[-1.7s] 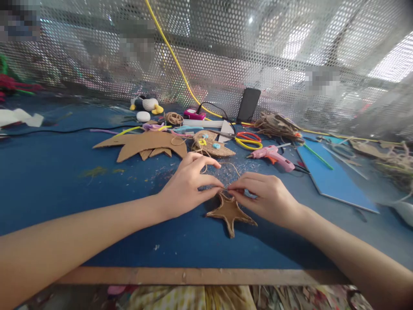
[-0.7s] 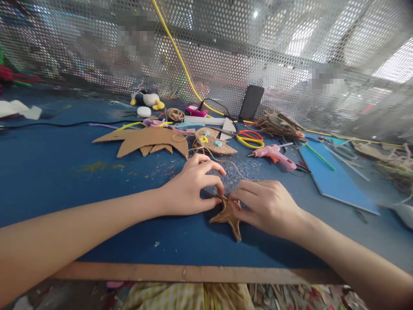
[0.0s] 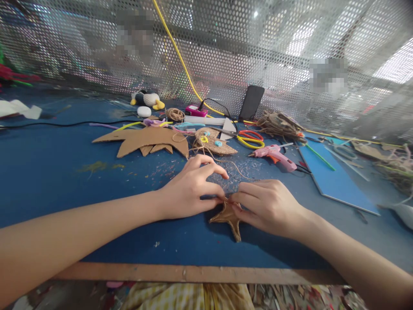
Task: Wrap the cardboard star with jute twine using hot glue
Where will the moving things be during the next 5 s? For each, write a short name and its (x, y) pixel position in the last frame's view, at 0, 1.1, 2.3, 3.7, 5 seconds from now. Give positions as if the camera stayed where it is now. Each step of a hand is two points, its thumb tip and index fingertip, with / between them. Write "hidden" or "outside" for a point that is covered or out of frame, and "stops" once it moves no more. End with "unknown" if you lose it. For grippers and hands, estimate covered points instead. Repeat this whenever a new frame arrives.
left hand: (220, 196)/(222, 200) (220, 199)/(226, 198) (222, 219)/(225, 196) (217, 213)/(230, 193) (220, 203)/(219, 207)
right hand: (234, 203)/(235, 204) (241, 204)/(238, 206) (251, 198)/(242, 202) (250, 197)/(241, 204) (238, 182)/(239, 191)

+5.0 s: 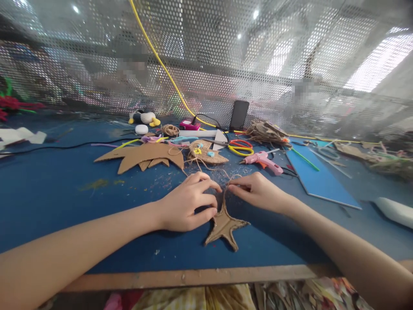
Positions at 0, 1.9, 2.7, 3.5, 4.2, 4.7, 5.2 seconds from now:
twine-edged cardboard star: (225, 225) (219, 217) stops
jute twine strand: (212, 170) (212, 172) (214, 169) (217, 176) stops
red and yellow handled scissors: (232, 146) (231, 145) (261, 154) (267, 197) (265, 201) (265, 201) (265, 197)
left hand: (214, 209)/(214, 213) (216, 188)/(214, 194) (214, 184)/(215, 191) (216, 181)/(218, 190) (219, 184)/(221, 192) stops
right hand: (229, 188)/(232, 197) (232, 151)/(234, 146) (254, 160)/(266, 163) (266, 207)/(272, 193) (275, 202)/(273, 201) (274, 205)/(274, 202) (273, 202)/(270, 197)

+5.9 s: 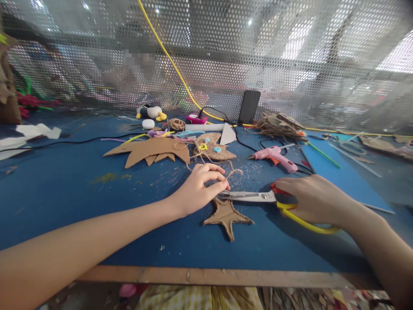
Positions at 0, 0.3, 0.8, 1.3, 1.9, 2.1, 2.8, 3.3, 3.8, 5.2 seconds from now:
twine-edged cardboard star: (226, 214) (226, 214) (226, 214) (226, 214) (229, 206) (230, 207) (231, 208) (230, 208) (231, 207) (227, 210)
jute twine strand: (227, 174) (227, 174) (218, 169) (209, 167) (201, 162) (201, 162) (201, 162) (201, 162) (201, 162) (206, 160)
red and yellow handled scissors: (275, 198) (275, 198) (274, 194) (273, 183) (263, 178) (262, 179) (262, 179) (262, 179) (262, 179) (271, 182)
left hand: (226, 183)/(228, 193) (227, 182)/(229, 192) (219, 172)/(223, 180) (204, 168)/(204, 156) (235, 225)/(232, 193) (233, 228)/(234, 193) (236, 228)/(235, 194) (236, 228)/(235, 194) (236, 229)/(231, 194) (207, 164)/(209, 168)
right hand: (284, 203)/(281, 198) (284, 200)/(284, 199) (281, 194)/(284, 196) (274, 187)/(278, 183) (275, 185)/(268, 174) (277, 196)/(263, 196) (259, 209)/(249, 211) (256, 208)/(240, 207) (258, 211)/(246, 206) (275, 187)/(284, 193)

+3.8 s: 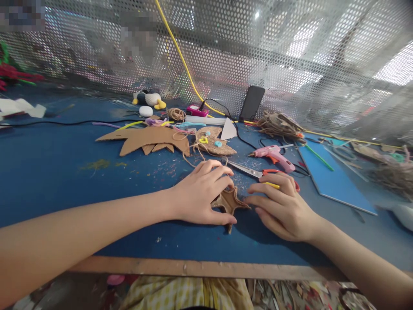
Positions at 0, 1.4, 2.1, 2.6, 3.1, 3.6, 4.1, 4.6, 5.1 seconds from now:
twine-edged cardboard star: (230, 202) (225, 205) (190, 130) (186, 157) (203, 160) (253, 151) (217, 190) (216, 188) (214, 185)
jute twine strand: (200, 156) (206, 153) (198, 151) (218, 167) (218, 163) (220, 161) stops
red and yellow handled scissors: (261, 176) (269, 180) (242, 109) (257, 112) (277, 109) (276, 115) (264, 123) (264, 103) (224, 133)
left hand: (233, 224)/(231, 189) (208, 157)/(209, 162) (200, 153)/(201, 157) (209, 163)/(209, 160) (222, 181)/(219, 182) (220, 170)/(221, 153) (220, 172)/(221, 182) (213, 169)/(217, 183) (215, 165)/(222, 177)
right hand: (257, 207)/(245, 202) (273, 185)/(281, 192) (239, 109)/(247, 121) (257, 113)/(262, 123) (275, 114)/(278, 126) (278, 120)/(283, 131) (267, 128)/(270, 138) (266, 104)/(267, 114) (221, 136)/(225, 138)

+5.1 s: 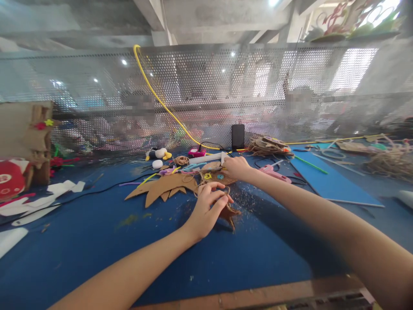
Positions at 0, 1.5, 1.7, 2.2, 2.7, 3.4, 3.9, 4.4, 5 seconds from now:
twine-edged cardboard star: (228, 214) (245, 195) (244, 197) (243, 203) (244, 203) (250, 187) (244, 207) (246, 208) (244, 202)
jute twine strand: (226, 189) (231, 203) (231, 205) (228, 196) (228, 196) (229, 197) (228, 205) (233, 212) (229, 192)
left hand: (223, 196)/(232, 204) (224, 215)/(237, 211) (230, 217)/(237, 214) (231, 215)/(237, 212) (228, 214)/(236, 211) (230, 208)/(235, 216) (220, 201)/(230, 199) (231, 217)/(239, 204) (239, 215)/(239, 212)
right hand: (222, 169)/(226, 169) (251, 187)/(250, 190) (251, 190)/(250, 193) (248, 195)/(248, 197) (248, 195)/(247, 197) (257, 181)/(258, 183) (245, 210)/(239, 206) (241, 229)/(235, 226) (247, 214)/(239, 215)

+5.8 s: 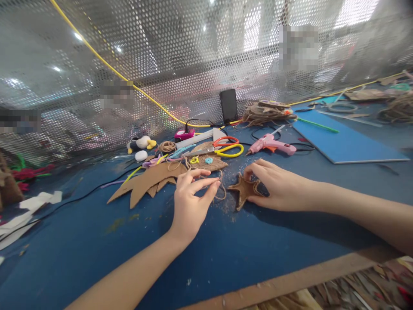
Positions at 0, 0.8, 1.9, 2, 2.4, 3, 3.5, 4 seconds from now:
pink hot glue gun: (269, 144) (263, 144) (267, 139) (268, 135) (261, 131) (245, 161) stops
left hand: (216, 181)/(218, 180) (221, 194)/(223, 198) (222, 199)/(224, 203) (221, 199)/(224, 203) (223, 201)/(226, 203) (225, 203)/(228, 204) stops
right hand: (250, 197)/(248, 183) (260, 146)/(260, 139) (271, 147)/(276, 146) (276, 143)/(278, 141) (266, 142)/(270, 138) (255, 167)/(255, 165) (256, 166)/(252, 164) (260, 162)/(253, 162)

